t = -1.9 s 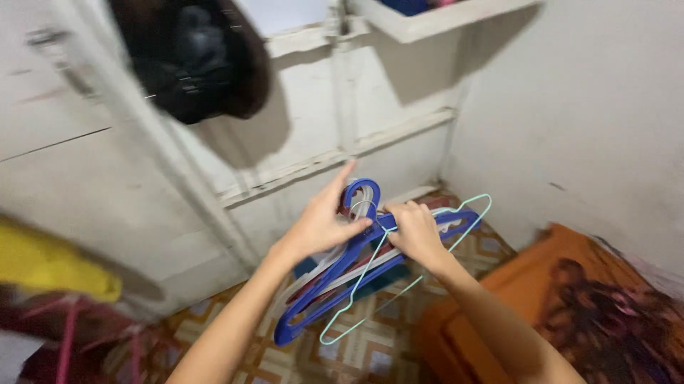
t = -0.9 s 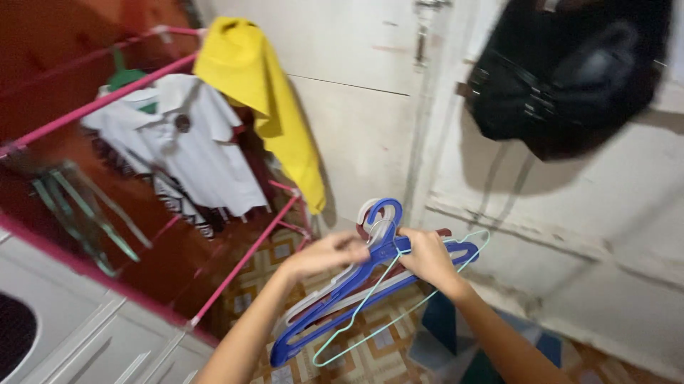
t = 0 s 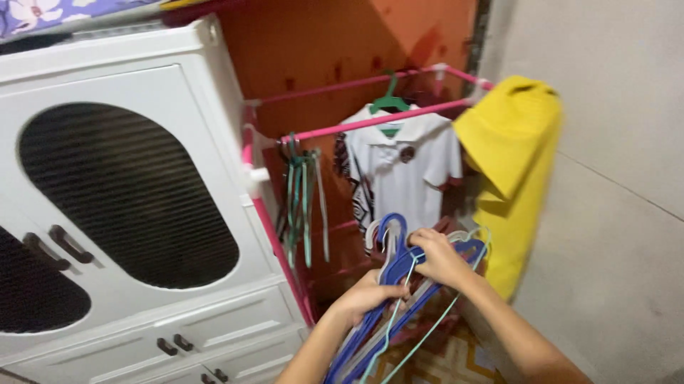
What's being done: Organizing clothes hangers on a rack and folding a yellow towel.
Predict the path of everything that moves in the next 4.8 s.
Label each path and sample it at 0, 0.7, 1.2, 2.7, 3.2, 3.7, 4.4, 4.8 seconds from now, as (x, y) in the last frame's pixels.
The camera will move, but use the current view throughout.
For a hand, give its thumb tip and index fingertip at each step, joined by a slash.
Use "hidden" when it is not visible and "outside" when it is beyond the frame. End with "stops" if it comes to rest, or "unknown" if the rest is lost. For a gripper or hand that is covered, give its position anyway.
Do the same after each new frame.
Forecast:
blue and mint-green hangers: (401, 293) (388, 229) (421, 211) (401, 164) (369, 149) (354, 193) (314, 187) (338, 165)
white plastic hanger: (369, 272) (352, 234) (359, 212) (338, 216) (343, 224) (320, 259) (363, 295) (379, 238)
maroon plastic hanger: (417, 293) (372, 200) (371, 178) (337, 204) (342, 203) (315, 254) (359, 280) (376, 230)
left hand: (406, 290)/(407, 289) (365, 218)/(373, 228) (367, 200)/(365, 210) (340, 191)/(340, 195) (347, 201)/(347, 203) (319, 239)/(322, 253) (370, 273)/(369, 288) (378, 212)/(385, 225)
right hand: (410, 263)/(411, 244) (401, 219)/(396, 203) (424, 220)/(423, 215) (403, 161)/(410, 157) (378, 158)/(384, 145) (333, 177)/(337, 162) (310, 182)/(324, 183) (393, 191)/(375, 184)

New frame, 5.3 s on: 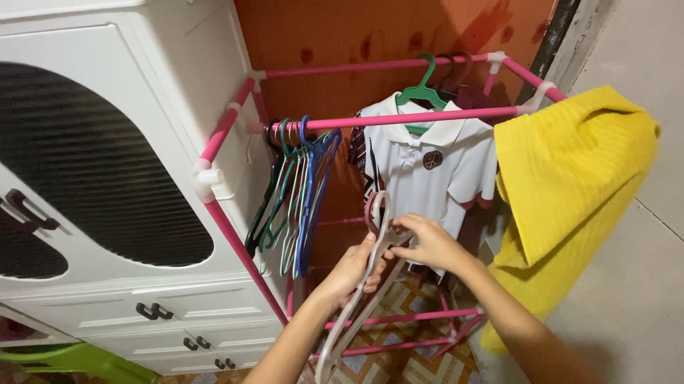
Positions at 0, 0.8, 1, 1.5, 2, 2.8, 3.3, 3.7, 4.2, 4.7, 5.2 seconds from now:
white plastic hanger: (369, 272) (447, 249) (429, 250) (391, 218) (350, 175) (327, 179) stops
maroon plastic hanger: (370, 251) (356, 249) (374, 250) (381, 219) (344, 177) (307, 185) stops
yellow towel: (572, 192) (572, 192) (572, 192) (572, 192) (572, 192) (572, 192) (574, 204) (582, 220) (585, 237) (605, 226) (550, 214)
left hand: (370, 234)/(388, 258) (353, 219)/(366, 227) (369, 214)/(381, 222) (369, 187)/(377, 187) (324, 182)/(328, 174) (427, 196)/(426, 181) (581, 145)/(573, 135) outside (550, 145)/(531, 150) (602, 88)/(606, 81) (518, 114)/(539, 100)
right hand: (394, 250)/(392, 224) (434, 228)/(441, 224) (411, 229)/(416, 223) (377, 208)/(375, 187) (335, 153)/(337, 143) (448, 170)/(449, 149) (662, 153)/outside (680, 175)/outside (659, 219)/(663, 202) (679, 225)/(670, 208) (584, 212)/(573, 204)

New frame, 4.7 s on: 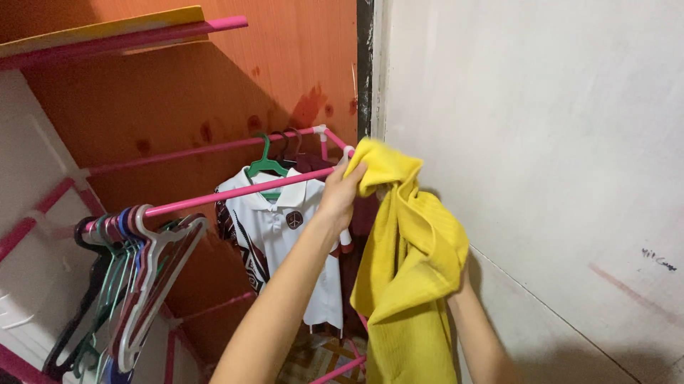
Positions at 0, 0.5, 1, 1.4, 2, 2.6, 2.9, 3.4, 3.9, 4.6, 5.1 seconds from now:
yellow towel: (408, 261) (363, 263) outside outside hidden hidden hidden hidden hidden hidden hidden
left hand: (364, 164)/(369, 157) (297, 196)/(315, 181) (7, 356)/(41, 323) outside unknown
right hand: (430, 254)/(427, 241) (374, 258)/(369, 253) (220, 344)/(216, 345) outside unknown

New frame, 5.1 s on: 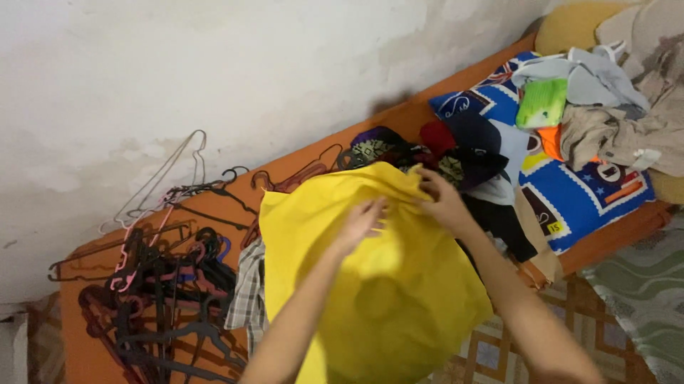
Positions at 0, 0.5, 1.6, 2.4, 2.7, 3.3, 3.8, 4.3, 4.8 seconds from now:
yellow towel: (369, 272) (373, 280) (316, 338) (289, 322) (287, 292) (286, 274) (298, 271) (296, 295) (226, 374)
left hand: (383, 200)/(387, 206) (401, 181)/(392, 167) (303, 206)/(303, 206) (243, 215)/(254, 215) (247, 199)/(258, 193) (279, 197)/(289, 194) (302, 192)/(307, 193) (273, 215)/(278, 215) (139, 328)/(179, 310)
right hand: (415, 201)/(416, 171) (429, 237)/(429, 213) outside/(338, 367) (321, 245)/(325, 237) (315, 205)/(312, 191) (311, 187)/(312, 189) (333, 211)/(328, 208) (320, 293)/(318, 286) (282, 320)/(283, 305)

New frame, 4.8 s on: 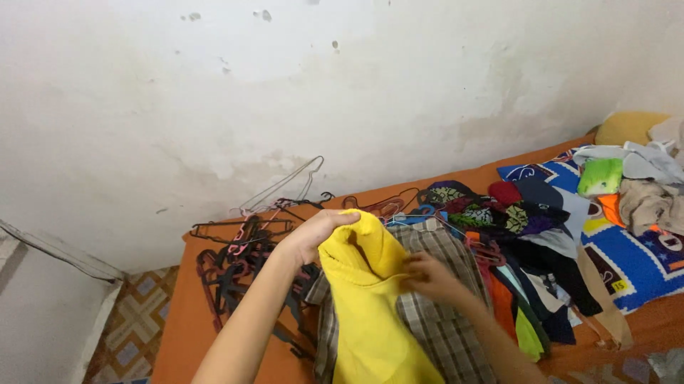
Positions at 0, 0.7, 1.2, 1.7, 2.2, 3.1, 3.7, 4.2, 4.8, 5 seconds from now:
yellow towel: (369, 299) (338, 380) outside outside outside outside outside outside outside outside
left hand: (357, 217)/(369, 223) (335, 312)/(359, 311) outside outside outside outside/(322, 372) outside outside outside outside
right hand: (404, 285)/(403, 276) (386, 338)/(386, 337) (480, 369)/(466, 353) outside outside outside (580, 345)/(549, 286) (413, 364)/(403, 341) outside/(370, 373) (526, 373)/(516, 360)

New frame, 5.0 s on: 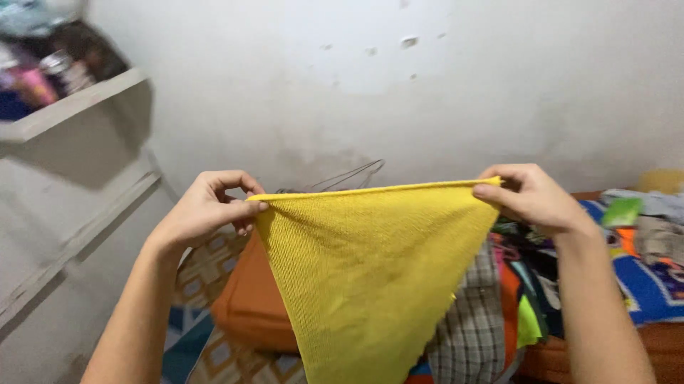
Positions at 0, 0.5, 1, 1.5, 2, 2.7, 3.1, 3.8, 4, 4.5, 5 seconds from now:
yellow towel: (369, 272) (470, 235) (461, 225) (453, 245) (446, 247) (469, 261) (472, 258) (468, 265) (466, 269) (452, 274) (422, 281)
left hand: (264, 206)/(264, 203) (378, 156)/(374, 153) (413, 163)/(412, 162) (413, 178)/(410, 179) (409, 186)/(407, 188) (478, 205)/(469, 203) (486, 209)/(476, 208) (470, 212)/(470, 214) (462, 207)/(463, 210) (440, 199)/(444, 201) (431, 196)/(434, 198)
right hand: (476, 191)/(476, 198) (576, 162)/(573, 171) (520, 169)/(519, 173) (504, 191)/(505, 193) (486, 202)/(494, 204) (481, 208)/(484, 209) (488, 208)/(490, 207) (488, 222)/(484, 210) (493, 228)/(496, 223) (475, 257)/(482, 256) (415, 270)/(415, 262)

